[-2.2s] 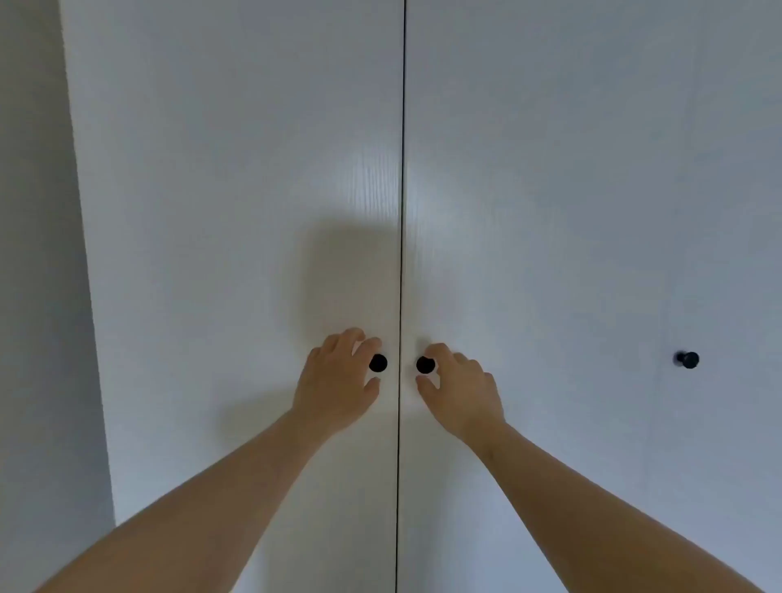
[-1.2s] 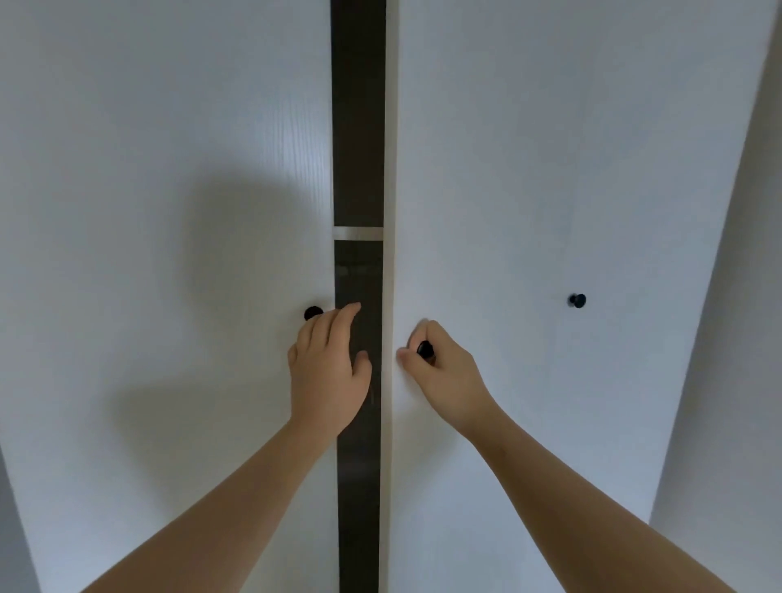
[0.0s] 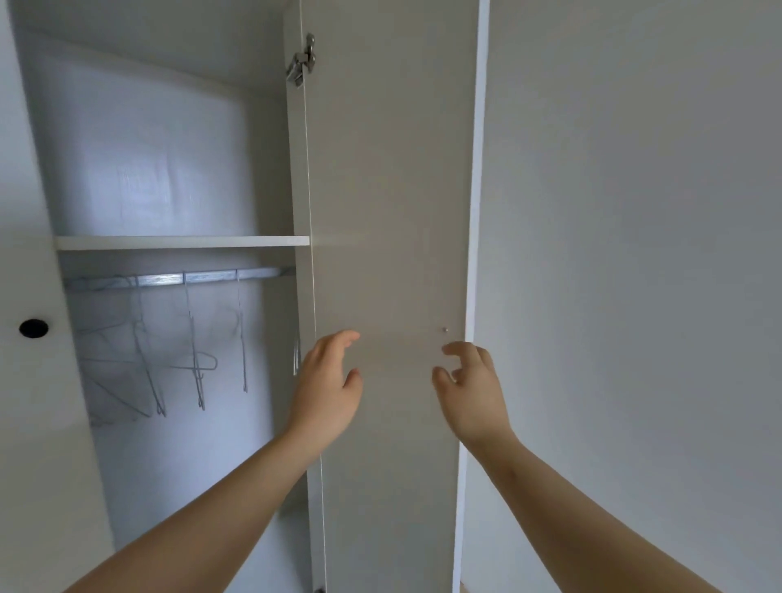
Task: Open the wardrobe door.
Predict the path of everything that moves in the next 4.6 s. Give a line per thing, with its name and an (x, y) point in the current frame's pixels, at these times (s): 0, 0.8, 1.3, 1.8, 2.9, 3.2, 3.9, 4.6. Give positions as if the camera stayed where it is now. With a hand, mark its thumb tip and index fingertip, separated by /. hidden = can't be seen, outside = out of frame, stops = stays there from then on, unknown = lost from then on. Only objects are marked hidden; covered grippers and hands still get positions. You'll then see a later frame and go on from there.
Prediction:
white wardrobe door: (37, 367) (37, 367) outside outside hidden hidden hidden hidden
left hand: (348, 366)/(354, 329) (52, 334)/(57, 324) (30, 333)/(39, 320) outside unknown
right hand: (440, 365)/(441, 340) (157, 347)/(155, 334) (102, 355)/(103, 344) (57, 400)/(54, 386) unknown

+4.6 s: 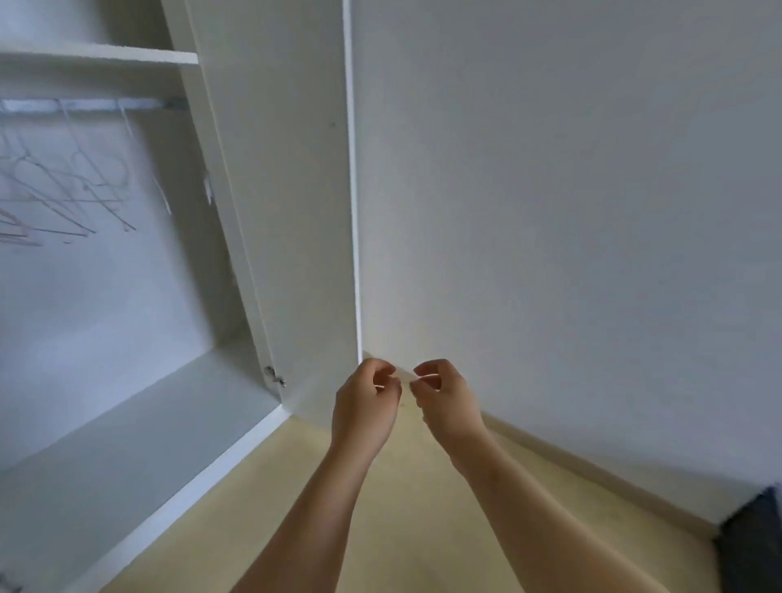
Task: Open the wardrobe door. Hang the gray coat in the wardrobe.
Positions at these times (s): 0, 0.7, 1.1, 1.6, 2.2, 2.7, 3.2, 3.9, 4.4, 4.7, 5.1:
left hand: (393, 372)/(398, 364) (640, 550)/(650, 556) outside outside outside outside outside outside outside outside outside
right hand: (414, 382)/(412, 371) outside/(699, 591) outside outside outside outside outside outside outside outside outside

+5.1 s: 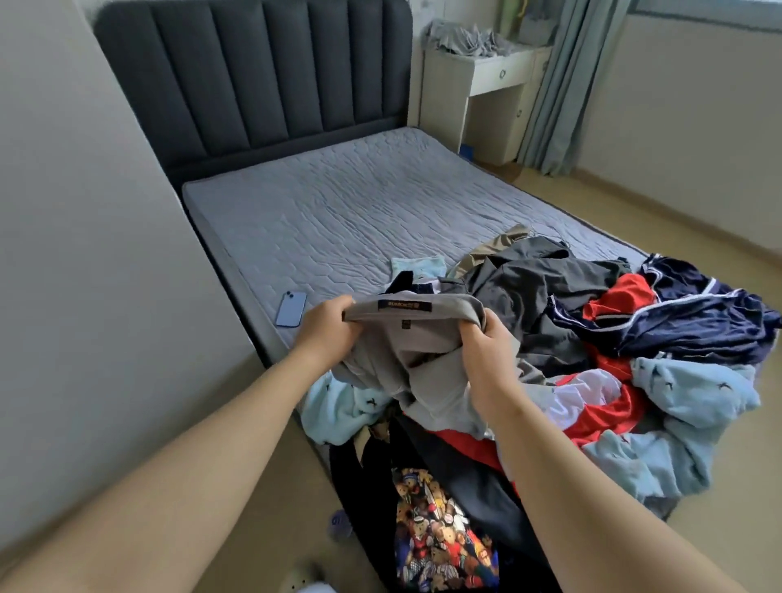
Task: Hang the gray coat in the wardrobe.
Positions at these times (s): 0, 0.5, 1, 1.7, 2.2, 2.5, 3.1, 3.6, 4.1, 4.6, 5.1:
light gray coat: (415, 361) (176, 463) outside hidden hidden hidden hidden hidden hidden hidden hidden
left hand: (368, 305)/(349, 326) outside unknown
right hand: (463, 312)/(451, 315) (137, 408)/(125, 424) unknown

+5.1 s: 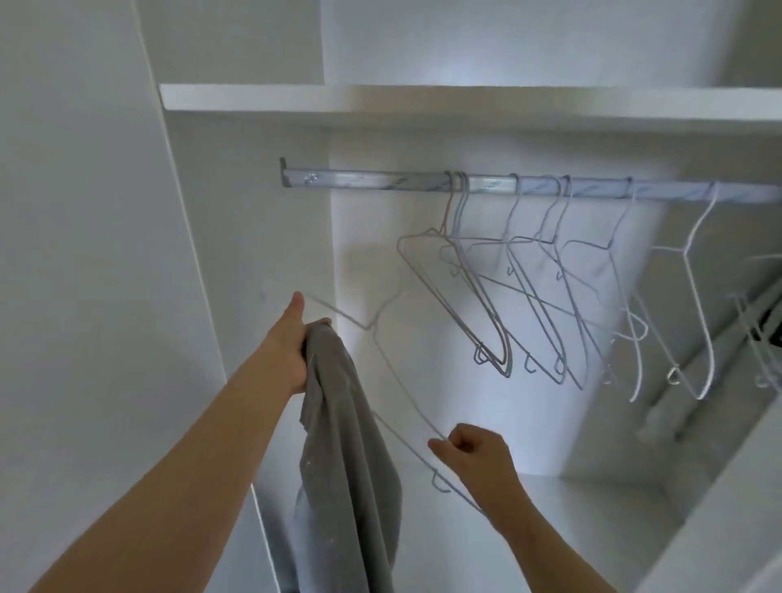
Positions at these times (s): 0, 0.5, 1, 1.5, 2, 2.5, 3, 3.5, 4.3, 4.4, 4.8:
light gray coat: (346, 471) (416, 548) (446, 556) (475, 538) (485, 537) (457, 539) (461, 526) (458, 528) outside (533, 583) (530, 562)
white wire hanger: (385, 379) (491, 472) (626, 525) (674, 514) (617, 510) (599, 501) (600, 488) (617, 488) (578, 513) (578, 511) (591, 471)
left hand: (311, 290)/(340, 324) (452, 363)/(465, 380) (429, 371)/(428, 365) (428, 343)/(433, 329) (464, 351)/(481, 343) (447, 360)/(465, 353) (421, 338)/(421, 323) (396, 343)/(388, 324) (610, 419)/(610, 399) (613, 433)/(623, 422) (579, 416)/(562, 408)
right hand: (430, 444)/(459, 466) (482, 441)/(479, 465) (650, 466)/(683, 538) (689, 453)/(730, 532) (645, 446)/(672, 513) (614, 436)/(629, 494) (623, 426)/(627, 478) (650, 429)/(662, 488) (579, 425)/(567, 416) (586, 435)/(572, 434) (593, 400)/(589, 391)

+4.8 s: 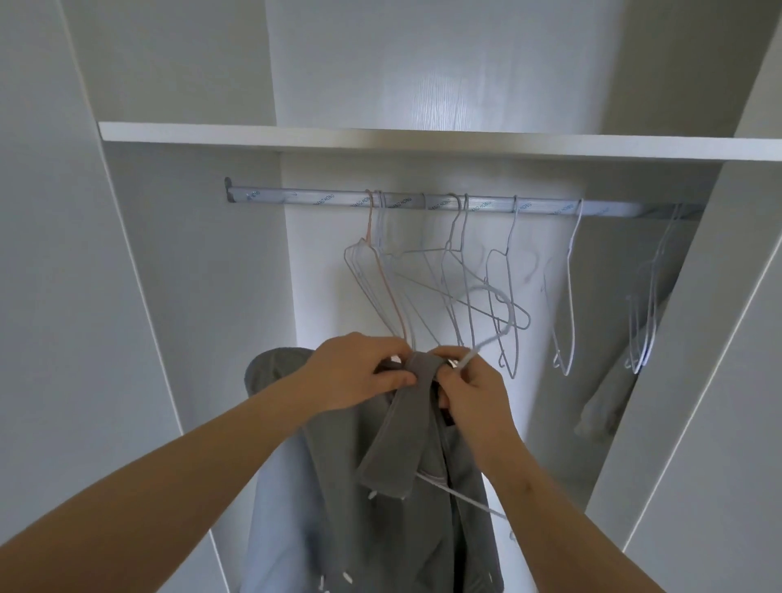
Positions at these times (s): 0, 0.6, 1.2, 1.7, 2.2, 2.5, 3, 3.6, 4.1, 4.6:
light gray coat: (367, 477) (347, 426) (311, 442) (320, 465) (357, 475) (384, 462) (405, 471) (382, 468) (340, 465) (292, 424)
white wire hanger: (422, 410) (415, 310) (326, 336) (322, 367) (385, 377) (391, 358) (447, 384) (386, 357) (332, 355) (231, 306)
left hand: (417, 369)/(407, 365) (370, 267)/(377, 271) (282, 294)/(292, 293) (290, 328)/(286, 333) (354, 347)/(356, 345) (353, 347)/(359, 340) (343, 365)/(345, 360) (342, 328)/(343, 319) (305, 319)/(310, 298) (220, 319)/(221, 310)
right hand: (432, 359)/(424, 350) (430, 403)/(450, 366) (451, 410)/(449, 425) (462, 414)/(460, 425) (407, 387)/(401, 409) (448, 349)/(446, 351) (473, 343)/(476, 382) (473, 358)/(482, 402) (390, 390)/(403, 425) (274, 367)/(259, 382)

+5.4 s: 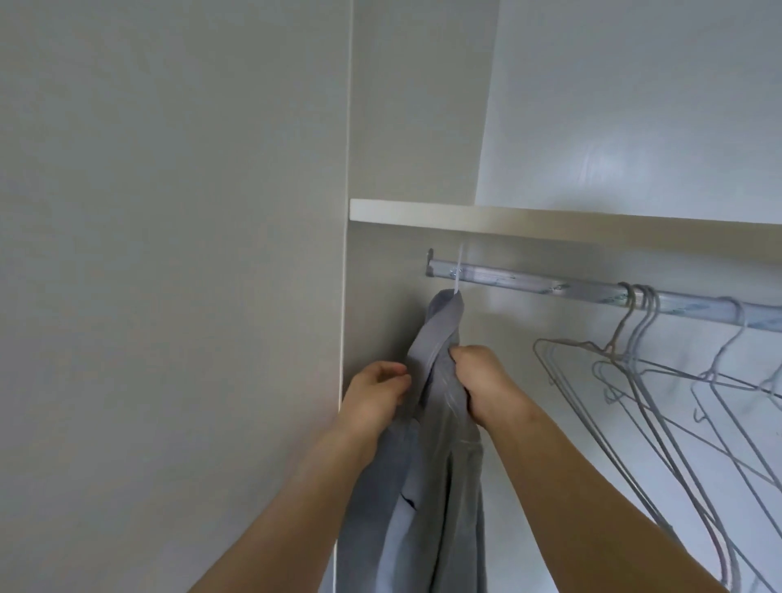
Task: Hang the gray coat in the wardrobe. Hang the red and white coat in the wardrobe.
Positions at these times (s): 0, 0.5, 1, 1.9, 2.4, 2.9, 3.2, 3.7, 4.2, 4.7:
light gray coat: (422, 459) (415, 465) (407, 496) (407, 496) (407, 496) hidden hidden hidden hidden hidden
white wire hanger: (455, 300) (442, 314) (440, 315) hidden hidden hidden hidden hidden hidden hidden
left hand: (405, 372)/(408, 365) (393, 374)/(395, 367) (394, 399)/(405, 392) outside unknown
right hand: (446, 355)/(434, 364) (415, 368)/(409, 373) (413, 417)/(409, 417) outside unknown

